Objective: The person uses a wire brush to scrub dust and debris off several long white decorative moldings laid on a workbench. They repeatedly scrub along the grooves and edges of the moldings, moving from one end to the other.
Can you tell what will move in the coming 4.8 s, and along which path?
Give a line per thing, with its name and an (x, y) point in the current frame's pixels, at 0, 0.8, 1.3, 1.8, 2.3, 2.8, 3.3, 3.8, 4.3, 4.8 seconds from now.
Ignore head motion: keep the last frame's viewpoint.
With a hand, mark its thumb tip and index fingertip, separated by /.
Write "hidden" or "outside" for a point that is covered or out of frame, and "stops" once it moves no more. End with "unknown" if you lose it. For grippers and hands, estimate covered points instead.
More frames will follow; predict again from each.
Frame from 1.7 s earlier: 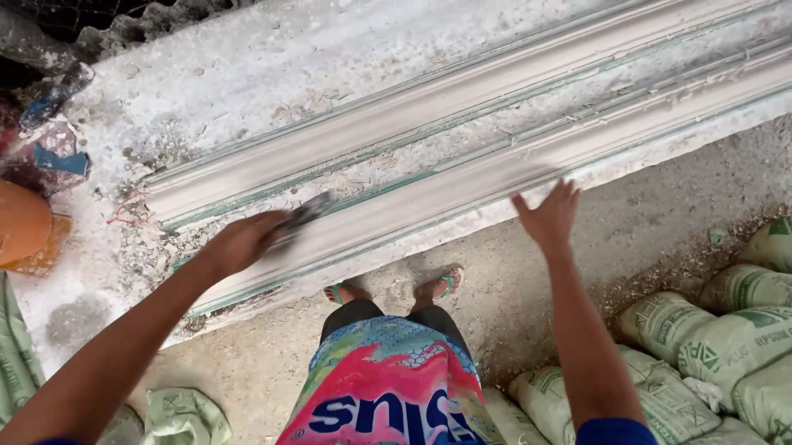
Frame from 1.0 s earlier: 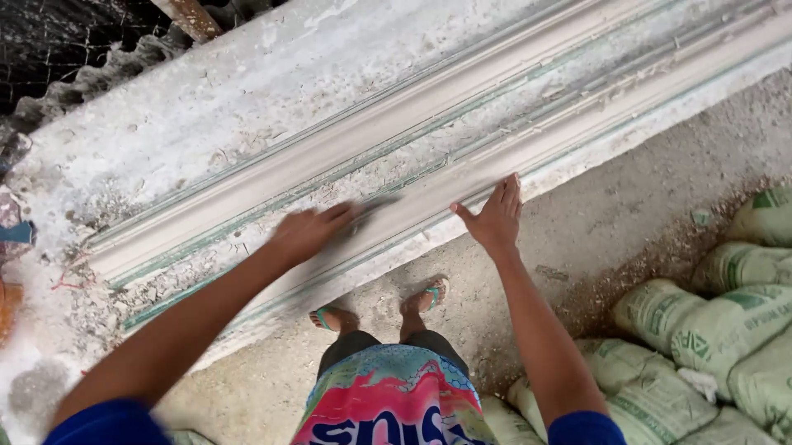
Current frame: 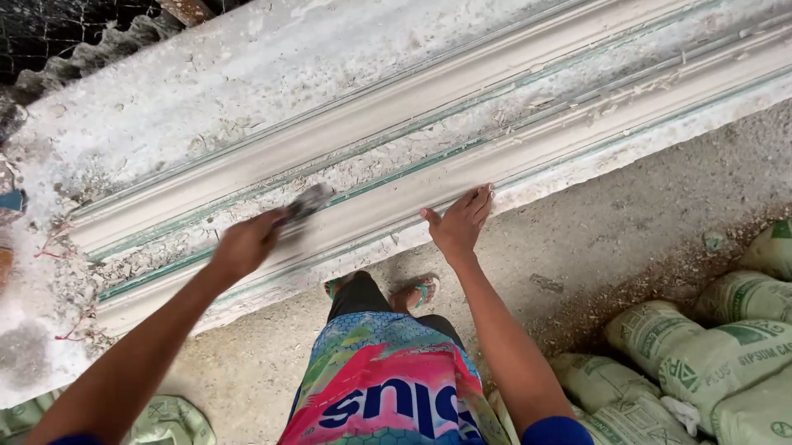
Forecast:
metal putty knife scraper with purple handle: (298, 209) (381, 197) (637, 83) (475, 131) (669, 57) (711, 59) (617, 73) outside outside outside
left hand: (274, 235)/(283, 215) (334, 226)/(370, 205) (600, 111)/(609, 108) (455, 151)/(462, 131) (653, 66)/(662, 53) (661, 88)/(704, 68) (607, 91)/(608, 76) (787, 26)/(782, 16) outside outside
right hand: (421, 211)/(475, 189) (423, 214)/(478, 192) (473, 213)/(482, 187) (668, 108)/(731, 82) (742, 87)/(759, 63) outside outside outside outside outside

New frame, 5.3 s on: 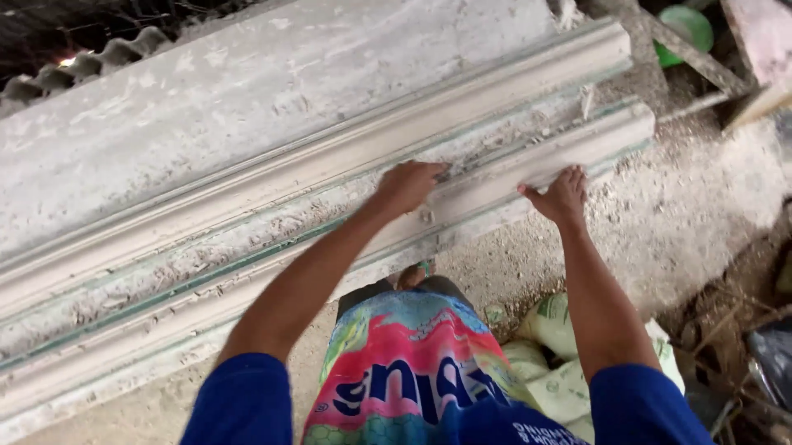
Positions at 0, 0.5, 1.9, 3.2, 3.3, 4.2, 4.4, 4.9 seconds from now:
metal putty knife scraper with purple handle: (443, 172) (444, 187) (573, 127) (557, 113) (534, 124) (261, 422) outside outside
left hand: (432, 181)/(447, 169) (399, 209)/(443, 194) (532, 146)/(563, 136) (550, 118)/(551, 110) (535, 128)/(532, 119) (287, 442)/(269, 432) outside outside
right hand: (517, 190)/(572, 169) (517, 188)/(571, 168) (613, 140)/(660, 124) (611, 138)/(652, 123) (612, 139)/(653, 122) (529, 260)/(520, 235) (405, 313)/(406, 307) outside

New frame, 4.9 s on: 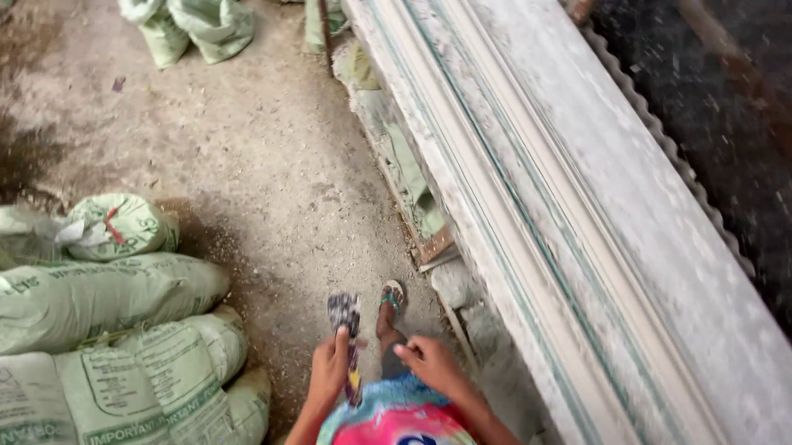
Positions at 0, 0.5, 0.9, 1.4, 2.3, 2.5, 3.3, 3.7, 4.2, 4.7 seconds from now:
metal putty knife scraper with purple handle: (348, 334) (356, 153) (351, 54) outside outside outside outside outside outside outside
left hand: (342, 328)/(365, 344) (356, 152)/(361, 183) (330, 50)/(326, 61) outside outside outside outside outside outside outside
right hand: (400, 345)/(406, 360) (369, 173)/(364, 147) (349, 66)/(355, 59) outside outside outside (356, 21)/(361, 35) (359, 56)/(364, 73) (393, 72)/(393, 103) (403, 93)/(400, 123)

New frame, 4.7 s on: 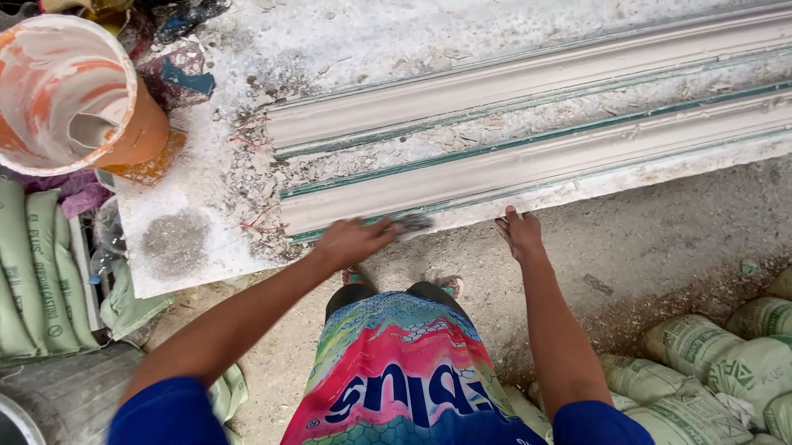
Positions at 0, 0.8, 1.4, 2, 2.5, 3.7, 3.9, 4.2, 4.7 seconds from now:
metal putty knife scraper with purple handle: (406, 225) (513, 201) (436, 206) (473, 195) (659, 155) (665, 152) (652, 151) outside outside
left hand: (369, 236)/(394, 228) (484, 213)/(502, 208) (418, 220)/(426, 207) (462, 206)/(462, 198) (646, 170)/(643, 165) (654, 162)/(650, 151) (643, 160)/(640, 151) outside outside
right hand: (512, 204)/(524, 212) (512, 206)/(517, 213) (592, 183)/(593, 196) (609, 190)/(588, 194) (643, 180)/(617, 188) (697, 229)/(689, 226) (748, 266)/(732, 278) outside outside

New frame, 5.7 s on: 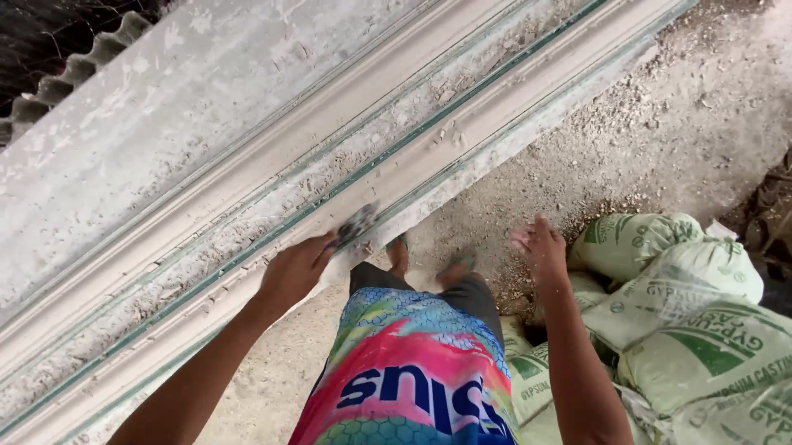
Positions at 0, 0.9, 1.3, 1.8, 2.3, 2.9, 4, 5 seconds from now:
metal putty knife scraper with purple handle: (348, 231) (451, 164) (482, 162) (550, 125) (569, 101) (564, 109) (539, 125) (551, 101)
left hand: (334, 247)/(337, 232) (452, 195)/(439, 176) (492, 168)/(493, 181) (539, 150)/(527, 133) (559, 111)/(556, 104) (541, 124)/(541, 118) (524, 139)/(526, 133) (582, 114)/(544, 126)
right hand: (537, 214)/(530, 219) (581, 89)/(575, 105) (514, 200)/(490, 165) (576, 127)/(548, 123) (597, 95)/(568, 97) (582, 108)/(556, 108) (557, 125)/(534, 125) (585, 120)/(554, 102)

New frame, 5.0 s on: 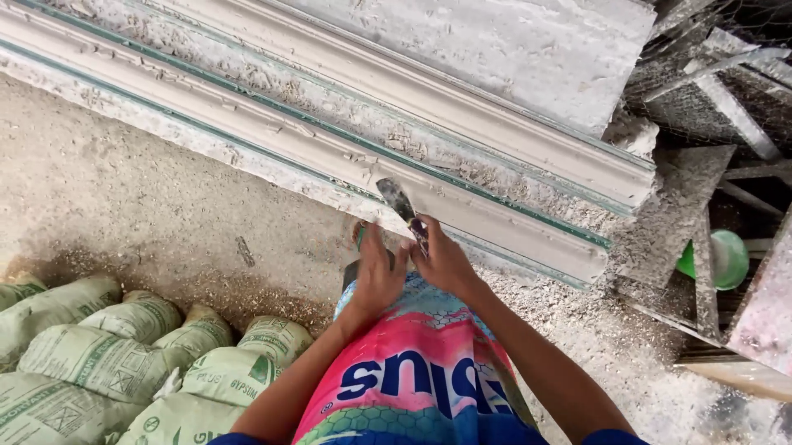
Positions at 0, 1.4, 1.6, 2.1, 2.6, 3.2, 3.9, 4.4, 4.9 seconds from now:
metal putty knife scraper with purple handle: (406, 213) (385, 200) (456, 233) (420, 218) (603, 302) (457, 245) (407, 272) (201, 340) (25, 219)
left hand: (400, 237)/(386, 221) (361, 199)/(376, 199) (433, 230)/(447, 228) (398, 219)/(409, 217) (563, 296)/(591, 299) (423, 237)/(449, 247) (397, 288)/(398, 264) (219, 349)/(217, 349) (34, 224)/(41, 223)
right hand: (405, 247)/(410, 217) (505, 304)/(508, 303) (520, 307)/(518, 303) (571, 302)/(560, 286) (578, 313)/(567, 290) (613, 318)/(604, 292) (508, 320)/(504, 326) (334, 255)/(341, 259) (26, 197)/(45, 198)

